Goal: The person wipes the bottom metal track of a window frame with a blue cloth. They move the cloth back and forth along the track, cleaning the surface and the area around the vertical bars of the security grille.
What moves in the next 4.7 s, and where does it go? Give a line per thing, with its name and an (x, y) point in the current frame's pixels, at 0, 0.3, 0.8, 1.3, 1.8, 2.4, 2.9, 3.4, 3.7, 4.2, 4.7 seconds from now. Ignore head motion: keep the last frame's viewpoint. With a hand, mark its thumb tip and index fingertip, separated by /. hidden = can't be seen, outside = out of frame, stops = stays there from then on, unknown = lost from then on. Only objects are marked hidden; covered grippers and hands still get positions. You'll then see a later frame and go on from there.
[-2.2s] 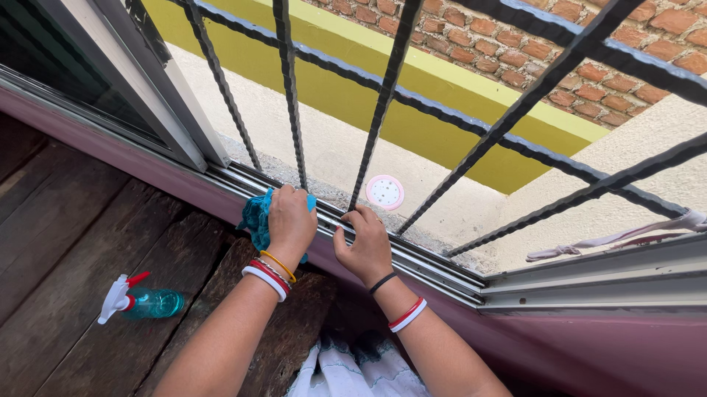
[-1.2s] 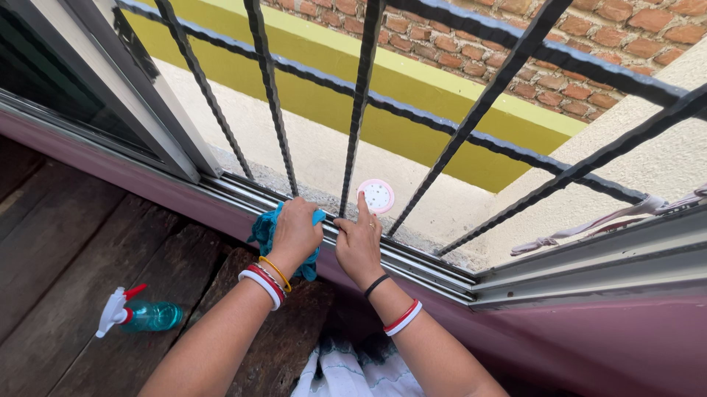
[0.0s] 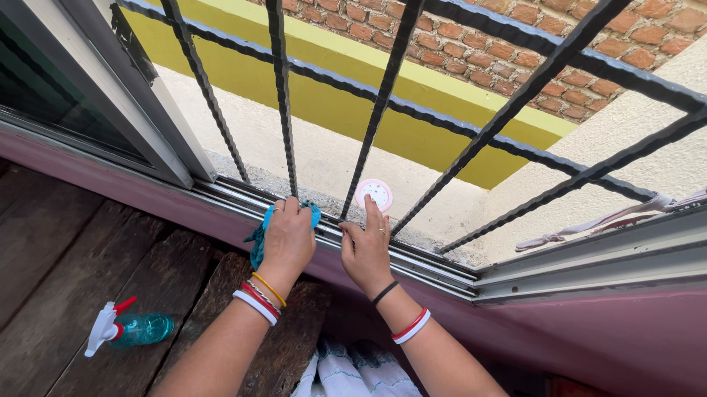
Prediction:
blue cloth: (276, 229) (279, 231) (285, 237) (291, 225) (260, 227) (279, 232) (273, 220) (270, 228) (269, 227) (271, 225) (280, 222)
left hand: (307, 225)/(306, 219) (306, 223)/(312, 216) (308, 219)/(316, 213) (300, 212)/(298, 195) (294, 225)/(298, 220) (300, 207)/(312, 199) (287, 214)/(287, 201) (295, 223)/(305, 216) (293, 227)/(307, 218) (296, 223)/(309, 215) (292, 221)/(298, 208)
right hand: (345, 234)/(341, 228) (334, 227)/(330, 221) (333, 220)/(327, 213) (343, 227)/(337, 218) (336, 232)/(323, 221) (328, 220)/(322, 211) (343, 228)/(339, 224) (328, 228)/(320, 217) (326, 227)/(317, 217) (327, 226)/(319, 217) (330, 226)/(326, 217)

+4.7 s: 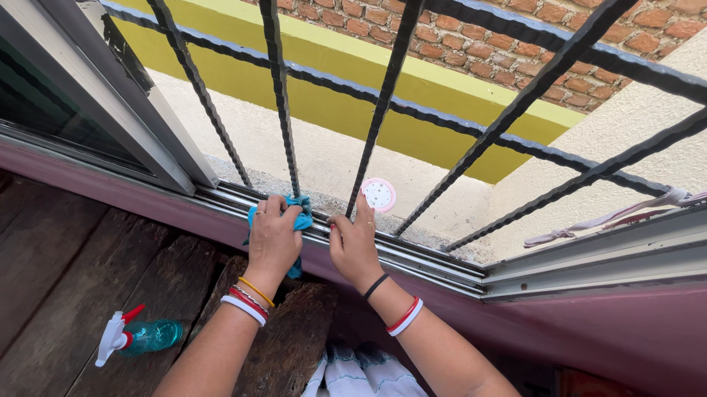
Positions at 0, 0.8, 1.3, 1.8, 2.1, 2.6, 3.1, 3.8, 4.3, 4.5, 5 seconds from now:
blue cloth: (282, 226) (267, 228) (277, 231) (283, 233) (293, 220) (279, 215) (286, 219) (282, 218) (282, 218) (281, 219) (280, 210)
left hand: (294, 225)/(299, 211) (305, 230)/(306, 224) (299, 229)/(318, 219) (304, 216)/(318, 207) (305, 217)/(306, 201) (306, 223)/(314, 210) (304, 215)/(321, 208) (305, 225)/(312, 207) (303, 232)/(308, 218) (303, 237)/(316, 221) (280, 214)/(286, 198)
right hand: (332, 229)/(329, 220) (337, 232)/(328, 221) (335, 231)/(326, 222) (330, 224)/(322, 211) (332, 216)/(325, 203) (338, 224)/(331, 214) (337, 217)/(329, 209) (362, 226)/(354, 220) (350, 241)/(341, 235) (349, 242)/(339, 235) (363, 227)/(354, 221)

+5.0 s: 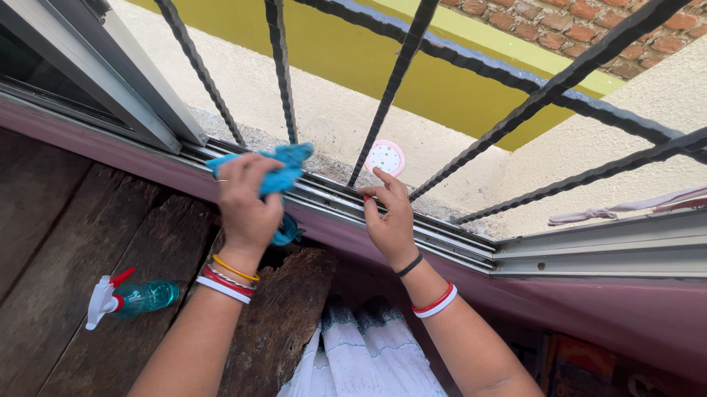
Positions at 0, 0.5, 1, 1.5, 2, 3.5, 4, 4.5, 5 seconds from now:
blue cloth: (274, 181) (258, 185) (370, 214) (410, 221) (415, 221) (428, 220) stops
left hand: (273, 185)/(281, 167) (300, 190)/(302, 173) (413, 225)/(416, 212) (462, 248)/(482, 238) (479, 251)/(491, 232) (487, 248)/(495, 238) (487, 248)/(497, 237) (487, 239)/(493, 232) (482, 245)/(497, 236)
right hand: (368, 200)/(359, 194) (432, 215)/(423, 206) (484, 239)/(478, 226) (488, 262)/(480, 256) (478, 274)/(465, 273) (494, 259)/(490, 248) stops

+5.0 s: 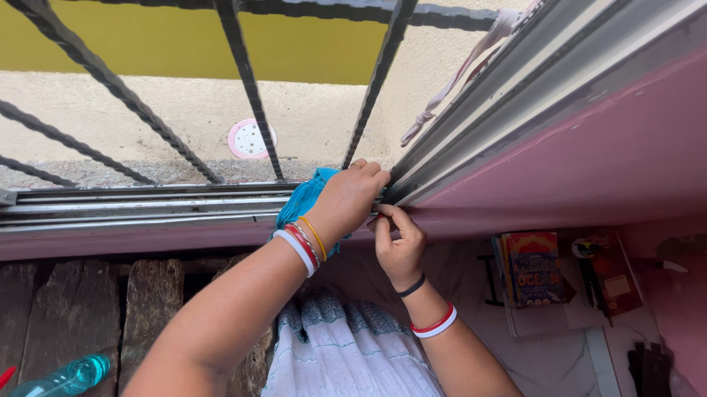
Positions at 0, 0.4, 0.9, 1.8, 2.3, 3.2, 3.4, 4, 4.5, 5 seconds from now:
blue cloth: (310, 201) (313, 199) (307, 201) (302, 206) (303, 207) (290, 208) (293, 210) (275, 216) (292, 211) (280, 216)
left hand: (369, 202)/(378, 188) (369, 202)/(376, 192) (359, 205)/(362, 187) (342, 208)/(355, 193) (341, 201)/(353, 185) (302, 205)/(313, 188) (342, 211)/(358, 189) (285, 209)/(285, 200) (352, 204)/(351, 198) (286, 216)/(286, 212)
right hand: (383, 214)/(375, 205) (383, 213)/(376, 205) (380, 212)/(372, 203) (367, 210)/(359, 201) (366, 208)/(359, 200) (365, 208)/(358, 201) (366, 209)/(360, 201) (361, 208)/(355, 201) (364, 205)/(359, 198) (356, 207)/(348, 202)

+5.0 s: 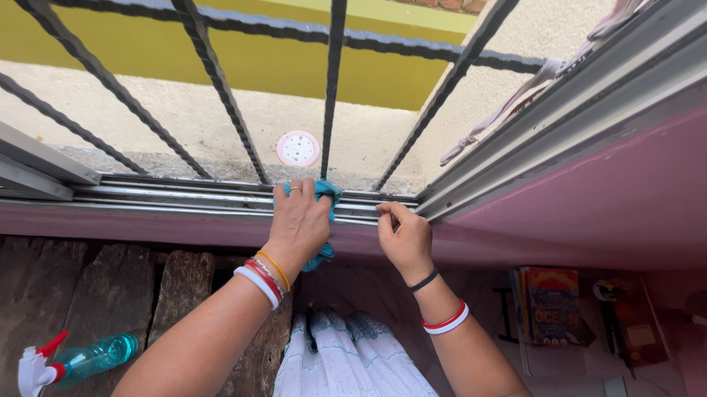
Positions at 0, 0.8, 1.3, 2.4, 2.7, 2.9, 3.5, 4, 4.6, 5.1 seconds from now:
blue cloth: (314, 212) (336, 210) (329, 211) (192, 212) (208, 205) (199, 203) (222, 212) stops
left hand: (320, 212)/(320, 209) (389, 215)/(404, 191) (361, 209)/(367, 191) (177, 193)/(187, 184) (153, 175)/(164, 168) (158, 164)/(141, 166) (274, 217)/(278, 202) (279, 213)/(290, 193) stops
right hand: (386, 212)/(378, 206) (396, 205)/(388, 198) (386, 205)/(378, 192) (309, 208)/(300, 198) (308, 208)/(297, 200) (307, 208)/(298, 202) (310, 208)/(301, 198) (308, 200)/(299, 194) stops

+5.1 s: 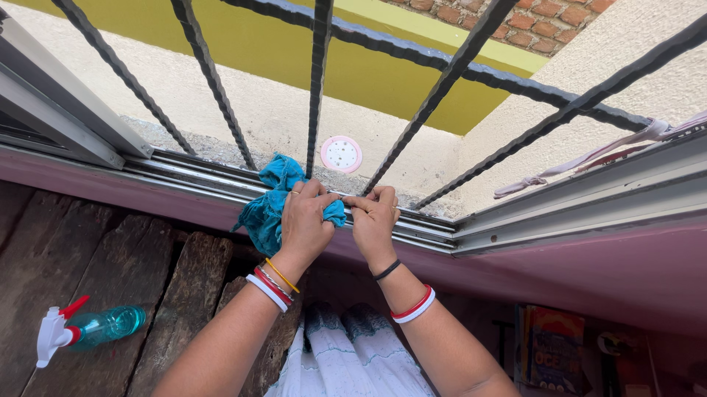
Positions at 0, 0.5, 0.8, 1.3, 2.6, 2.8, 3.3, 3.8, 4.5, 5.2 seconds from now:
blue cloth: (276, 206) (279, 205) (283, 205) (281, 205) (282, 205) (283, 206) (285, 203) (290, 205) stops
right hand: (352, 208)/(344, 200) (354, 201)/(347, 189) (359, 204)/(357, 197) (352, 210)/(343, 200) (358, 209)/(345, 198) (356, 210)/(346, 199) (363, 214)/(356, 203) (358, 211)/(349, 200) (366, 217)/(357, 208) (359, 211)/(348, 200)

